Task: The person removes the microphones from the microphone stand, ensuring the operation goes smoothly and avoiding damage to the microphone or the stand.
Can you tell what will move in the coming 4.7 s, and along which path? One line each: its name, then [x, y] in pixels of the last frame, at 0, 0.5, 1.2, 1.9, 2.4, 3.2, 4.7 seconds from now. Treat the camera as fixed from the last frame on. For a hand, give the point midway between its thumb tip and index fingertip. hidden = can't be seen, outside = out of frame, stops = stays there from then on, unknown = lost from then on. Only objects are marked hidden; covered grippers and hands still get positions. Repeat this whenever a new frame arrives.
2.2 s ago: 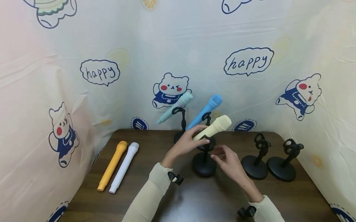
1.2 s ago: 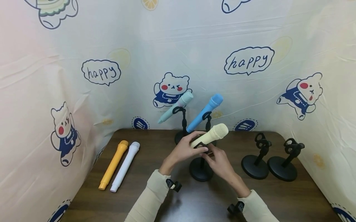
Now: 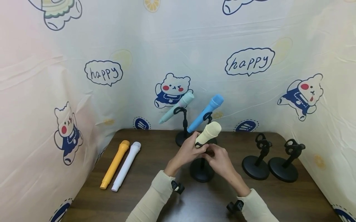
cream toy microphone: [201, 140] [198, 141] [194, 143] stops
left hand: [201, 142] [198, 140] [195, 142] [195, 144] [195, 142] [189, 137] [190, 134]

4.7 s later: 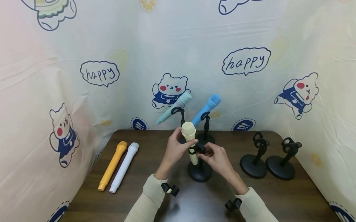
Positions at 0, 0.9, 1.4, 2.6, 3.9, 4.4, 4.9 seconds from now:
cream toy microphone: [191, 144] [190, 140] [189, 138] [187, 132] [173, 115] [170, 118] [164, 122]
left hand: [187, 134] [187, 131] [184, 129] [182, 121] [164, 102] [162, 104] [159, 107]

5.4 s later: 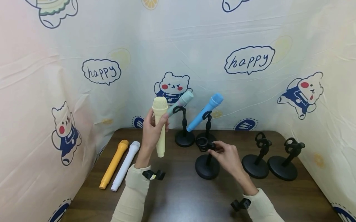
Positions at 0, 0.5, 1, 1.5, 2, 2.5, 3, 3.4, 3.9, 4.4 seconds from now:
cream toy microphone: [161, 127] [153, 136] [146, 148] [142, 156] [139, 160] [138, 164] stops
black microphone stand: [209, 160] [215, 158] [223, 158] [230, 157] stops
left hand: [159, 112] [151, 119] [145, 131] [140, 140] [137, 145] [136, 150] [136, 153] stops
right hand: [205, 149] [212, 147] [222, 146] [229, 145] [232, 145] [230, 145] [230, 145] [230, 145] [230, 144] [233, 143]

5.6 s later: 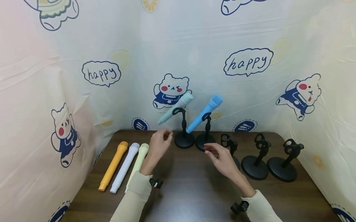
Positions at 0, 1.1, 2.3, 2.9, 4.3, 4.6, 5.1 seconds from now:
blue toy microphone: [204, 113] [205, 113] [202, 118] [197, 124] [200, 139] stops
black microphone stand: [207, 134] [206, 134] [203, 140] [199, 150] [202, 163] stops
left hand: [167, 134] [193, 115] [196, 122] [192, 128] [196, 142] stops
right hand: [200, 149] [202, 130] [199, 133] [194, 139] [197, 154] stops

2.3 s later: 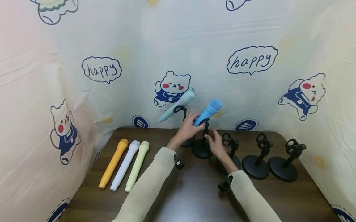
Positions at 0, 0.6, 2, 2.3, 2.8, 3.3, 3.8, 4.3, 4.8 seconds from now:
blue toy microphone: [204, 117] [198, 123] [201, 138] [201, 138] [199, 136] [195, 139] stops
black microphone stand: [204, 139] [200, 149] [204, 162] [204, 161] [203, 160] stops
left hand: [198, 120] [194, 126] [197, 141] [198, 140] [196, 139] [192, 138] [192, 139] [191, 137] [193, 131]
right hand: [200, 132] [196, 138] [199, 153] [199, 152] [199, 151] [197, 150] stops

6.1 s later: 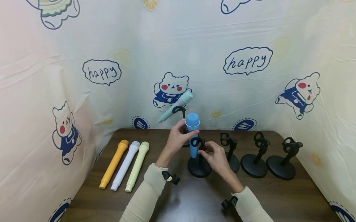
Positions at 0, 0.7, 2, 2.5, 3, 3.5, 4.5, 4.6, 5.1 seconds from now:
blue toy microphone: [193, 136] [193, 127] [170, 113] [154, 120] [151, 133] [150, 145] [148, 161] [149, 162] [150, 165]
left hand: [191, 126] [190, 117] [163, 99] [150, 107] [149, 117] [149, 130] [147, 147] [147, 148] [148, 153]

